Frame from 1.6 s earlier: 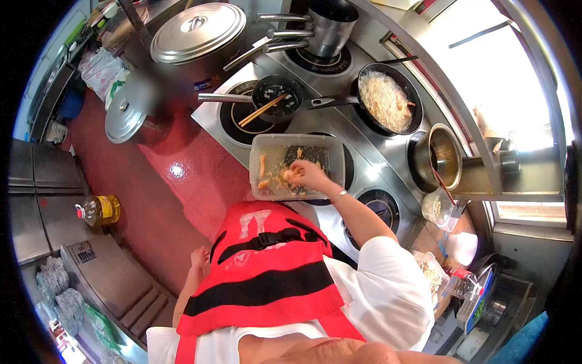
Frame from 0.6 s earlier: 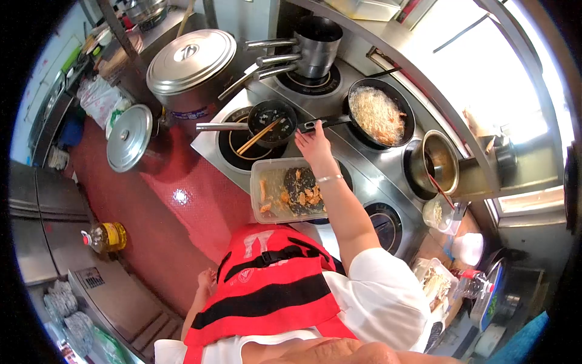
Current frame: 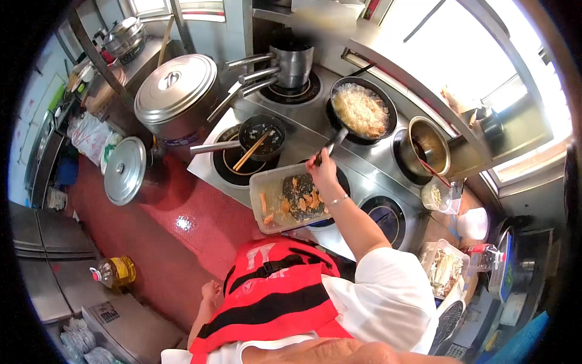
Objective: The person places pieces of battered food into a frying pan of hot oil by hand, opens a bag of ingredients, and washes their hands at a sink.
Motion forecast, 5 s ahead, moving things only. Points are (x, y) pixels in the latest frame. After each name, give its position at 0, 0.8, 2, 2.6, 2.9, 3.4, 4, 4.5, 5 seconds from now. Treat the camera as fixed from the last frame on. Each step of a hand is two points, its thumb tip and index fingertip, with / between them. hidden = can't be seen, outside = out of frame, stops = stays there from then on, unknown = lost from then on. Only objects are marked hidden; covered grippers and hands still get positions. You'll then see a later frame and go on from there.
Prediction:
battered food pieces: (311, 200) (311, 200) (312, 201) (364, 121) hidden hidden hidden hidden hidden
battered food pieces: hidden hidden hidden (307, 204) (307, 204) (308, 203) (364, 138) hidden hidden
battered food strips: (264, 205) (264, 205) (264, 205) (264, 205) (264, 205) (264, 205) (264, 205) (264, 205) (267, 218)
left hand: (212, 278)/(215, 282) (220, 280)/(219, 281) (221, 289)/(223, 290) (221, 280)/(224, 282) (224, 288)/(228, 291) (218, 288)/(222, 290) (220, 285)/(223, 285) (222, 293)/(226, 295) (220, 292)/(224, 294)
right hand: (325, 149)/(318, 155) (322, 154)/(316, 160) (311, 199)/(314, 195) (359, 123)/(362, 117) (314, 170)/(314, 167) (310, 200)/(308, 197) (358, 142)/(359, 137) (277, 199)/(273, 193) (270, 221)/(268, 214)

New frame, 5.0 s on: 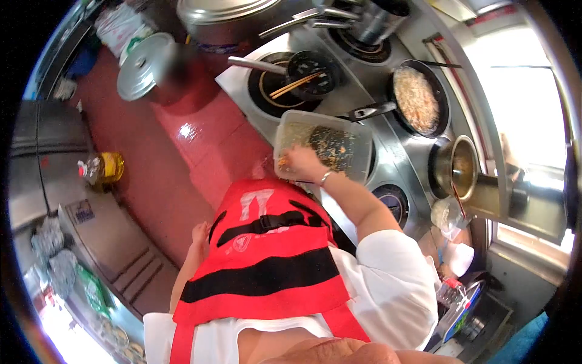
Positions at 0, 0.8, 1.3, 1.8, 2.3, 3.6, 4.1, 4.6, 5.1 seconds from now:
black scissors: (386, 216) (386, 216) (386, 216) (386, 216) (386, 216) (386, 216) (386, 216) (390, 231) hidden
battered food strips: (286, 160) (417, 93) hidden hidden hidden hidden hidden hidden hidden
battered food scraps: hidden (308, 155) (308, 155) (308, 155) (343, 169) hidden hidden hidden hidden
left hand: (205, 219)/(209, 223) (206, 213)/(208, 215) (204, 221)/(207, 223) (203, 216)/(206, 218) (199, 219)/(202, 223) (210, 201)/(212, 203) (254, 156)/(256, 158) (257, 148)/(250, 141) (281, 159)/(277, 161)
right hand: (288, 165)/(289, 157) (409, 88)/(413, 95) (360, 138)/(360, 135) (315, 157)/(315, 153) (344, 166)/(343, 163) (439, 136)/(433, 141) (372, 226)/(381, 227) (361, 232)/(371, 231) (365, 211)/(371, 209)

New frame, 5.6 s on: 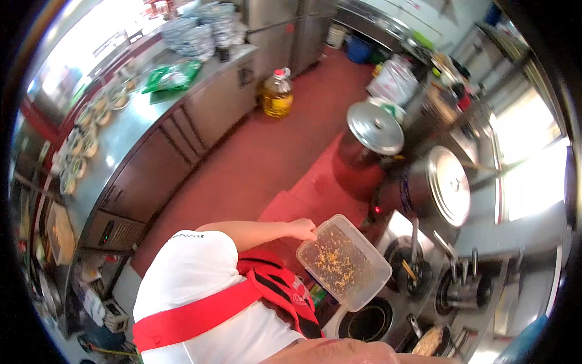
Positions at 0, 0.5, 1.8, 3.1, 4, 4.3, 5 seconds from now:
clear plastic food tub: (344, 262) (186, 154) (108, 133) (118, 99) hidden hidden hidden
black scissors: hidden hidden (149, 108) (155, 95) hidden hidden hidden
green plastic food bag: (171, 77) (171, 77) (171, 77) (165, 69) (305, 22) (334, 22) (359, 15)
left hand: (315, 239)/(313, 237) (165, 182)/(167, 184) (117, 146)/(119, 147) (152, 74)/(154, 74) (294, 10)/(297, 13) (325, 14)/(329, 17) (352, 10)/(352, 12)
right hand: (349, 307)/(354, 307) (290, 227)/(294, 225) (152, 111)/(153, 104) (260, 114)/(267, 114) (305, 32)/(304, 32) (342, 33)/(345, 36) (371, 25)/(371, 27)

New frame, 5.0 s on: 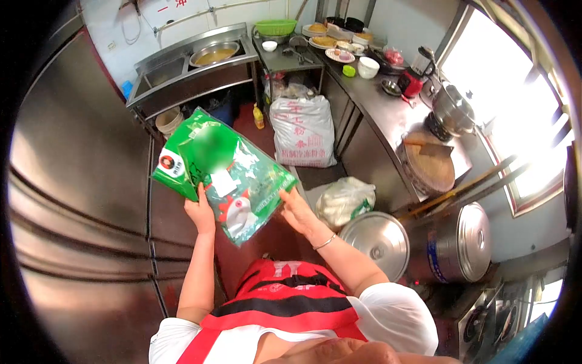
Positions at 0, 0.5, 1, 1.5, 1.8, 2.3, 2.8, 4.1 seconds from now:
green plastic food bag: (223, 173) (239, 103) (219, 79) (202, 87) (209, 97) (213, 100) (217, 103) (217, 103)
left hand: (201, 185)/(200, 184) (242, 113)/(235, 100) (218, 83)/(219, 78) (199, 88)/(200, 87) (205, 96)/(205, 97) (209, 111)/(209, 112) (193, 66)/(198, 69) (168, 37)/(170, 39)
right hand: (285, 188)/(281, 178) (255, 113)/(256, 111) (231, 81)/(227, 83) (242, 79)/(245, 84) (239, 86)/(241, 91) (228, 83)/(230, 88) (199, 40)/(200, 42) (182, 52)/(182, 58)

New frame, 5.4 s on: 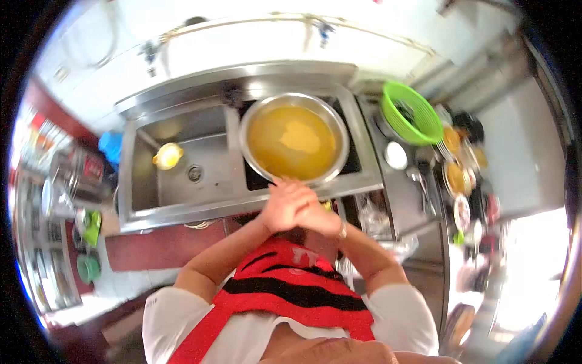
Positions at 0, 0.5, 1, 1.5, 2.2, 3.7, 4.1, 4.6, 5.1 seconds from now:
left hand: (308, 207)/(312, 196) (310, 203)/(304, 181) (388, 221)/(396, 197) (357, 206)/(357, 201) (373, 271)/(374, 264) outside outside outside outside
right hand: (285, 213)/(278, 202) (288, 242)/(283, 218) (352, 209)/(330, 200) (396, 227)/(388, 227) (373, 307)/(371, 304) outside outside outside outside

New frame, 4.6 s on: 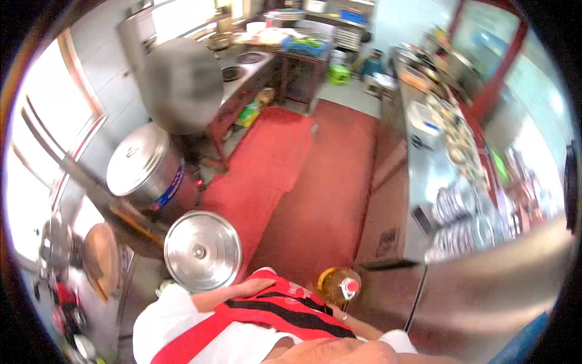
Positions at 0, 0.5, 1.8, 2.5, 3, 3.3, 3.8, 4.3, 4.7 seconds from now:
left hand: (273, 282)/(276, 282) (306, 193)/(306, 200) (364, 123)/(363, 129) (393, 110)/(392, 115) (395, 136)/(393, 141) (384, 145)/(382, 151) (348, 191)/(342, 197) (324, 275)/(318, 275) outside
right hand: (319, 307)/(318, 314) (342, 246)/(343, 254) (389, 144)/(391, 142) (395, 145)/(396, 148) (359, 166)/(354, 165) (348, 165)/(343, 167) (293, 196)/(288, 197) (280, 238)/(276, 237) (254, 321)/(251, 316)

